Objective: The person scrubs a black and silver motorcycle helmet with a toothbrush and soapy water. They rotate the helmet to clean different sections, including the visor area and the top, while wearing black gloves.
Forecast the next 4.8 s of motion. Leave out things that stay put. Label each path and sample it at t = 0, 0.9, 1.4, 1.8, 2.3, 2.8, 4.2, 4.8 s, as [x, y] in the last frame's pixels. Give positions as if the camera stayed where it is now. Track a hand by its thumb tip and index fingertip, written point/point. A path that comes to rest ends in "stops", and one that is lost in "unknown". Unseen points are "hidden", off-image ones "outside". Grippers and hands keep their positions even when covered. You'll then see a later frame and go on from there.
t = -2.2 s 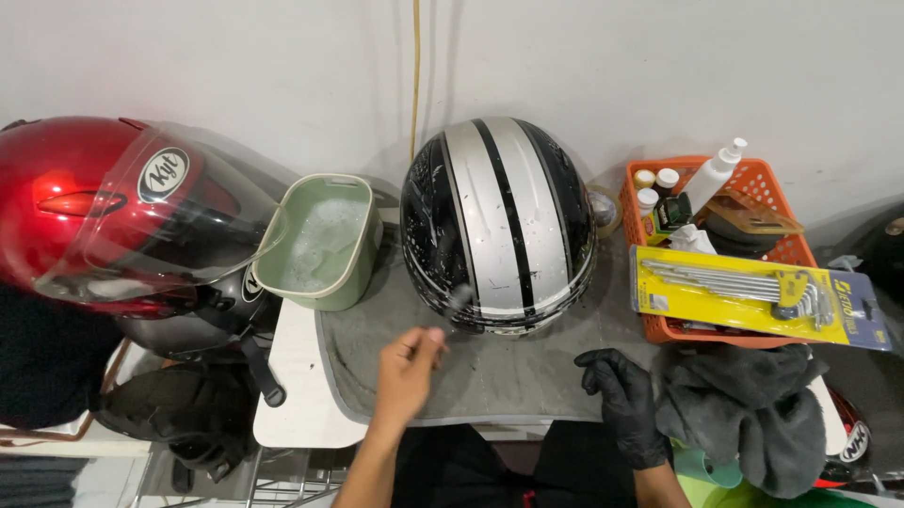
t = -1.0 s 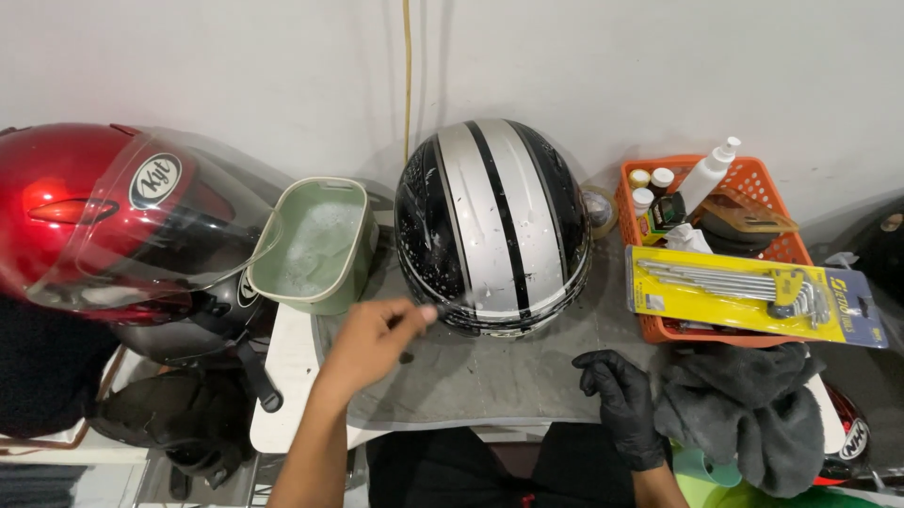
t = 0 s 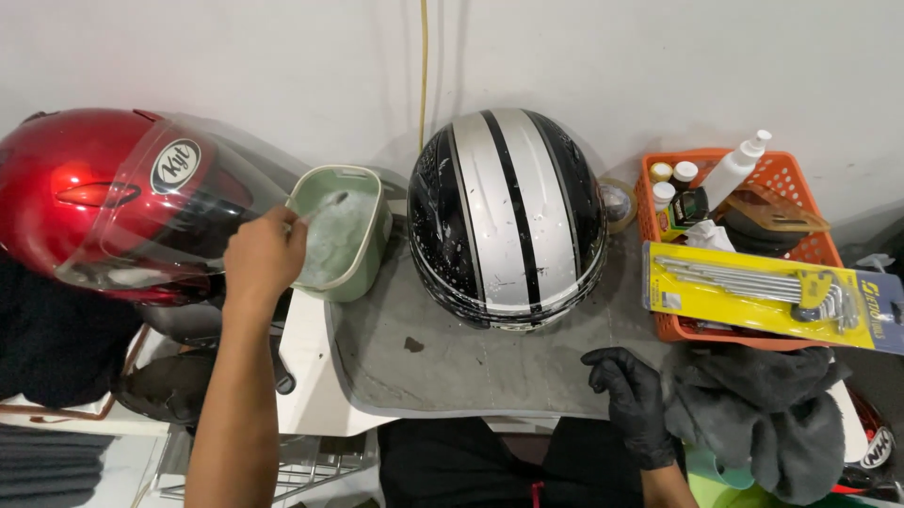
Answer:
clear toothbrush: [311, 213] [393, 229] [404, 241] [472, 319] [564, 262] [519, 199] [593, 253] [596, 267]
left hand: [303, 224]/[296, 229] [382, 246]/[385, 278] [392, 258]/[387, 290] [471, 340]/[487, 343] [397, 287]/[417, 297] [388, 243]/[413, 246] [384, 251]/[410, 225] [382, 251]/[413, 226]
right hand: [607, 360]/[587, 360] [607, 359]/[588, 361] [610, 358]/[590, 359] [576, 385]/[560, 381] [619, 305]/[614, 280] [555, 205]/[571, 209] [622, 199]/[626, 202] [624, 194]/[627, 198]

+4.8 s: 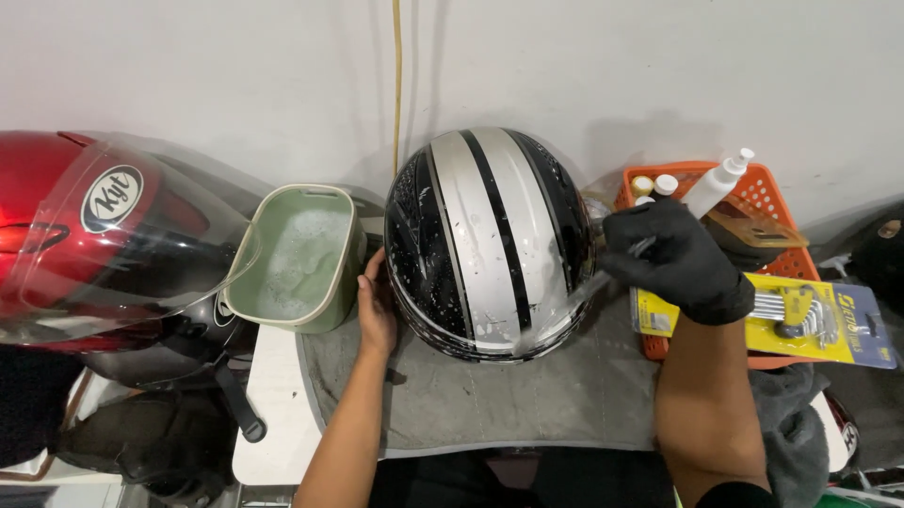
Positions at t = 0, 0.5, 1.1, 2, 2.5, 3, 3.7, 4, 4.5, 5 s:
clear toothbrush: [585, 292] [586, 239] [591, 236] [579, 253] [582, 291] [591, 332] [581, 356] [575, 359] [585, 356] [586, 356]
right hand: [611, 216]/[614, 220] [621, 211]/[630, 227] [635, 207]/[669, 226] [614, 230]/[617, 233] [601, 238]/[606, 249] [607, 336]/[608, 343] [616, 369]/[604, 398] [608, 370]/[606, 390] [620, 367]/[618, 379] [623, 379]/[614, 403]

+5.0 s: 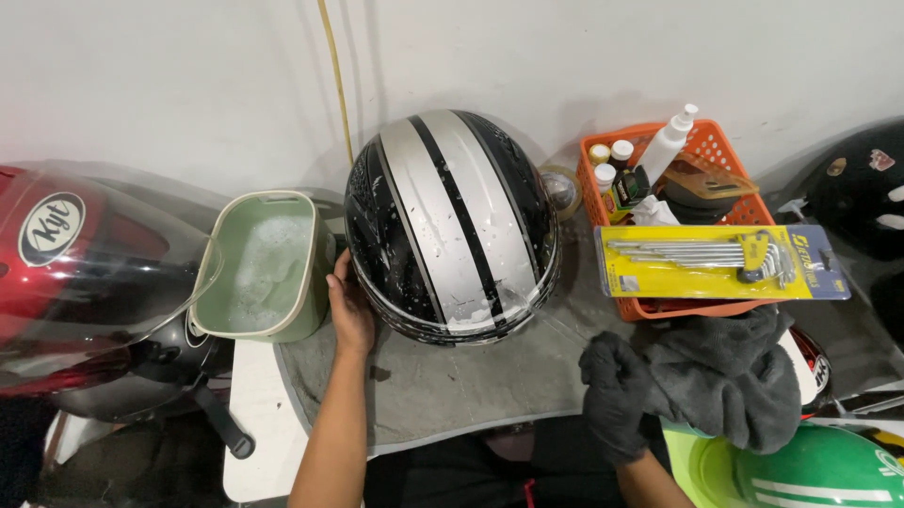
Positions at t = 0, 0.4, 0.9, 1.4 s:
right hand: [596, 345]/[591, 369] [608, 364]/[607, 342] [572, 355]/[575, 346] [585, 354]/[577, 332]

